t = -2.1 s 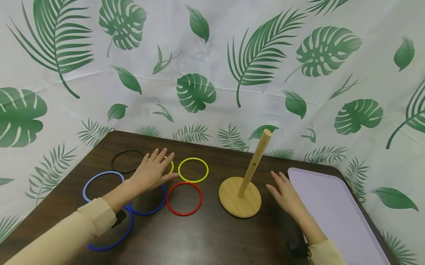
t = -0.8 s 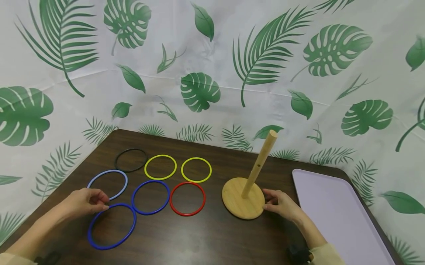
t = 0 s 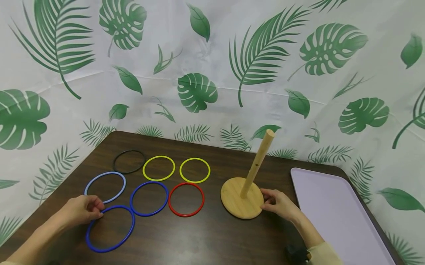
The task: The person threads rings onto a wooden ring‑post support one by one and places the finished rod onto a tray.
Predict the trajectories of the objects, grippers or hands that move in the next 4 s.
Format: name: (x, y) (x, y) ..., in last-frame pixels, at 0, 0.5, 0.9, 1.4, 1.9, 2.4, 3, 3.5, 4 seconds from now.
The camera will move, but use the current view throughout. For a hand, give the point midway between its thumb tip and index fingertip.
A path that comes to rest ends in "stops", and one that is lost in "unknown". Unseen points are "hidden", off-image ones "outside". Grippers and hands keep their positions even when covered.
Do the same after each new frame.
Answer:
dark blue ring: (110, 229) (112, 231) (120, 228) (155, 197) (209, 162) (254, 148) (257, 158) (245, 187) (245, 194)
left hand: (104, 213) (105, 215) (113, 210) (147, 185) (194, 153) (234, 139) (240, 151) (233, 177) (234, 183)

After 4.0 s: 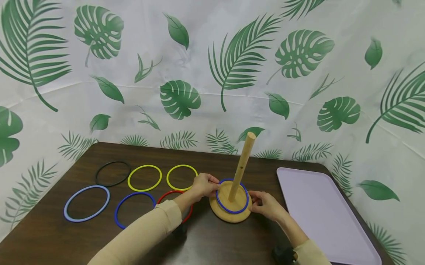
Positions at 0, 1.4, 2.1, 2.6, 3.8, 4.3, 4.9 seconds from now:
red ring: (174, 208) (174, 208) (174, 208) (174, 208) (181, 204) (196, 184) (220, 156)
left hand: (221, 186) (209, 184) (173, 188) (168, 193) (173, 190) (185, 173) (204, 151)

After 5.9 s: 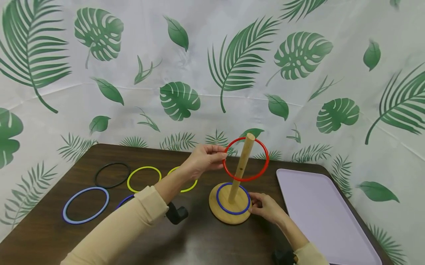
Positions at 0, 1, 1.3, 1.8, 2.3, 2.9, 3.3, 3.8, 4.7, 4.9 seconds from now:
red ring: (246, 159) (234, 196) stops
left hand: (228, 154) (222, 186) (223, 188) (224, 188) (224, 187) (217, 185) (191, 184) (159, 184) (129, 195) (128, 197)

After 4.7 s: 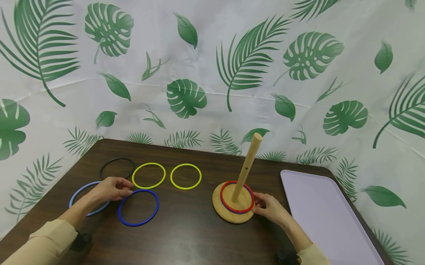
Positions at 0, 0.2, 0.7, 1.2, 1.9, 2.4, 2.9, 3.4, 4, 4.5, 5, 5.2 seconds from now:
dark blue ring: (139, 208) (139, 208) (139, 207) (144, 208) (186, 172) (223, 154) (250, 151) (243, 174) (238, 192) (239, 196) stops
left hand: (134, 190) (133, 193) (131, 196) (137, 194) (173, 163) (205, 147) (230, 144) (227, 167) (226, 184) stops

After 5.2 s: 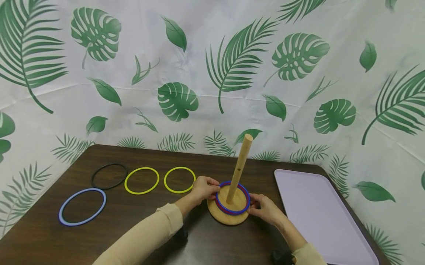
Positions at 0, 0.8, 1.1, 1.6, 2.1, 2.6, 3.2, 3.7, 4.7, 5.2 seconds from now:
left hand: (222, 187) (215, 186) (203, 184) (178, 180) (148, 180) (116, 180) (87, 184) (76, 187) (75, 194) (75, 196)

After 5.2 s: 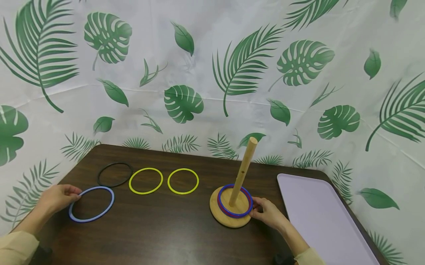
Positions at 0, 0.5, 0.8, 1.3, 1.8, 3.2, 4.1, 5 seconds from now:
light blue ring: (92, 204) (94, 204) (107, 193) (138, 173) (174, 155) (245, 151) (239, 186) (235, 199)
left hand: (81, 194) (85, 194) (97, 185) (130, 165) (164, 148) (230, 140) (228, 175) (225, 188)

